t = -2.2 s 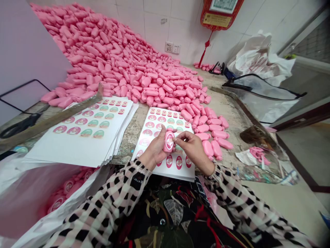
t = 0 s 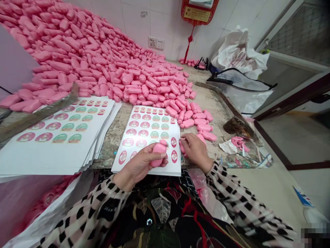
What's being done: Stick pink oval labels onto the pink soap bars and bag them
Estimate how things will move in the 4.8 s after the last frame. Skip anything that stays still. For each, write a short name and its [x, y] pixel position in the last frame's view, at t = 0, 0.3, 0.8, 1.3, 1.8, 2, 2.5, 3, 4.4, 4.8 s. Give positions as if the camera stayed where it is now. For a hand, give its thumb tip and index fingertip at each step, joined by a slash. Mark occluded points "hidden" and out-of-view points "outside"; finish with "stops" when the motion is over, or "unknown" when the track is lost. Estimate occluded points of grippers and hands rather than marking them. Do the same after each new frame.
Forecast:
pink soap bar: [158, 154] [167, 154] [170, 157] [170, 156] [171, 156] [171, 156] [171, 156] [171, 156] [153, 150] [158, 154]
pink oval label: [174, 142] [174, 142] [174, 142] [174, 142] [174, 142] [174, 142] [174, 143] [177, 139] [156, 151] [160, 151]
left hand: [165, 155]/[165, 146] [170, 159]/[175, 151] [171, 163]/[178, 150] [170, 163]/[179, 149] [170, 163]/[179, 150] [170, 163]/[180, 150] [169, 162]/[179, 150] [169, 163]/[179, 150] [159, 142]/[161, 135] [165, 161]/[164, 141]
right hand: [182, 140]/[181, 140] [180, 140]/[180, 141] [179, 141]/[179, 143] [181, 139]/[180, 140] [180, 141]/[180, 142] [180, 140]/[180, 142] [176, 139]/[180, 142] [179, 135]/[182, 138] [159, 146]/[163, 149] [158, 149]/[162, 147]

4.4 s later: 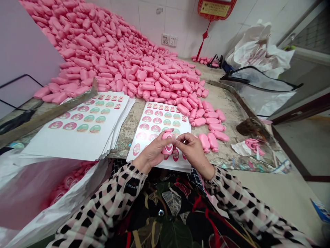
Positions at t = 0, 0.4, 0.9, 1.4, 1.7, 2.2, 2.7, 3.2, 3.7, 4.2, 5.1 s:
pink soap bar: [168, 144] [172, 149] [115, 168] hidden hidden hidden hidden hidden hidden hidden hidden
pink soap bar: hidden [196, 140] [196, 140] [195, 144] [184, 167] stops
pink oval label: [169, 145] [173, 146] [113, 169] hidden hidden hidden hidden hidden hidden hidden hidden
left hand: [174, 136]/[174, 130] [180, 155]/[177, 136] [119, 156]/[124, 150] [116, 162]/[118, 139] [190, 175]/[193, 161] [179, 170]/[188, 158] [178, 171]/[188, 161] [178, 171]/[189, 161] [179, 173]/[191, 162] [180, 170]/[189, 165] [181, 173]/[191, 160]
right hand: [174, 140]/[176, 144] [172, 143]/[175, 142] [189, 145]/[191, 145] [199, 150]/[200, 147] [191, 164]/[190, 161] [193, 151]/[192, 152] [193, 150]/[192, 151] [193, 152]/[191, 153] [189, 150]/[192, 154] [189, 151]/[192, 155] [192, 151]/[194, 156]

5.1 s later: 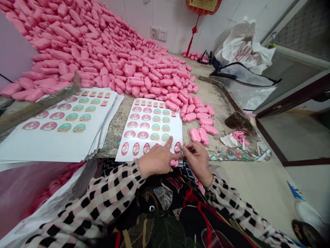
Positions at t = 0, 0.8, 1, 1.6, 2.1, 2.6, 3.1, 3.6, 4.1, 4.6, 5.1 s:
pink soap bar: [174, 163] [160, 147] [158, 148] [160, 148] [163, 150] hidden hidden hidden hidden hidden hidden
pink soap bar: [203, 136] [203, 136] [203, 136] [203, 136] [203, 136] [203, 136] [204, 134] [163, 174] [162, 161] [163, 164] [163, 164]
pink oval label: [177, 147] [163, 146] [160, 146] [161, 148] [163, 147] hidden hidden hidden hidden hidden hidden
left hand: [172, 167]/[182, 155] [155, 131]/[168, 136] [155, 132]/[167, 136] [159, 135]/[168, 137] [172, 158]/[170, 141] unknown
right hand: [183, 146]/[185, 150] [167, 143]/[171, 145] [165, 144]/[169, 147] [166, 145]/[169, 148] [167, 147]/[171, 141] [190, 136]/[191, 134] [204, 136]/[207, 132] [173, 175]/[163, 161] [176, 147]/[175, 147] [176, 148]/[174, 150] [171, 148]/[174, 150]

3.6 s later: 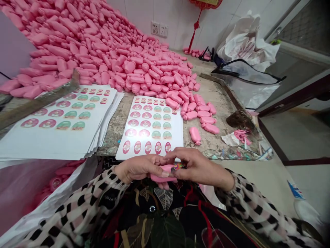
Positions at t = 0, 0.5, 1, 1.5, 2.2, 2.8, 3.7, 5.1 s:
pink soap bar: [163, 174] [162, 159] [163, 162] [163, 163] [164, 165] [163, 166] [148, 150] [154, 152]
pink oval label: [168, 147] [168, 147] [168, 147] [168, 148] [168, 149] [171, 143] [152, 148] [156, 149]
left hand: [168, 178]/[176, 176] [161, 164]/[166, 158] [160, 165]/[170, 158] [160, 168]/[171, 158] [161, 166]/[174, 158] [163, 168]/[174, 158] [148, 134]/[158, 135] [163, 159]/[162, 141]
right hand: [173, 174]/[163, 160] [177, 146]/[175, 146] [177, 147]/[174, 148] [171, 147]/[175, 148] [171, 145]/[175, 150] [176, 141]/[179, 145] [157, 148]/[162, 149] [160, 142]/[162, 146]

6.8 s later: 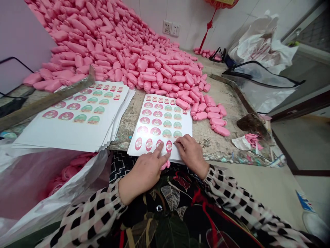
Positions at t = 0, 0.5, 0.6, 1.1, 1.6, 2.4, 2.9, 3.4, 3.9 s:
pink soap bar: [165, 165] [164, 165] [165, 165] [164, 166] [164, 165] [165, 165] [164, 167] [153, 154] [157, 152]
pink oval label: [169, 147] [169, 147] [169, 147] [169, 147] [169, 147] [169, 147] [172, 140] [171, 140] [160, 150]
left hand: [158, 166]/[170, 154] [157, 167]/[170, 154] [158, 167]/[170, 154] [159, 168]/[171, 154] [160, 168]/[171, 155] [163, 166]/[176, 151] [162, 167]/[175, 155] [151, 137]/[164, 139] [154, 134]/[167, 137]
right hand: [177, 143]/[176, 144] [177, 143]/[176, 144] [177, 143]/[176, 144] [176, 143]/[176, 145] [176, 145]/[176, 146] [173, 144]/[175, 148] [175, 139]/[178, 140] [175, 140]/[178, 142] [165, 149]/[167, 151]

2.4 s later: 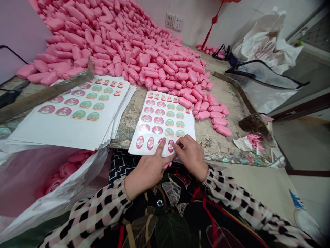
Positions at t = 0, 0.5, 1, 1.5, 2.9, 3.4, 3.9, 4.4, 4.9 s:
pink soap bar: [167, 165] [166, 166] [157, 153] [160, 150] hidden hidden hidden hidden hidden
pink soap bar: [224, 131] [224, 131] [224, 131] [224, 131] [221, 129] [159, 157] [158, 163] stops
pink oval label: [171, 146] [174, 140] [174, 139] [162, 149] hidden hidden hidden hidden hidden
left hand: [165, 165]/[178, 151] [164, 166]/[177, 155] [154, 137]/[166, 138] [157, 133]/[170, 136] unknown
right hand: [175, 144]/[177, 147] [178, 139]/[180, 140] [179, 140]/[181, 142] [168, 149]/[170, 151] [225, 134]/[224, 131] [164, 160]/[160, 156] [169, 140]/[169, 141] [168, 141]/[169, 142] [168, 144]/[167, 146]

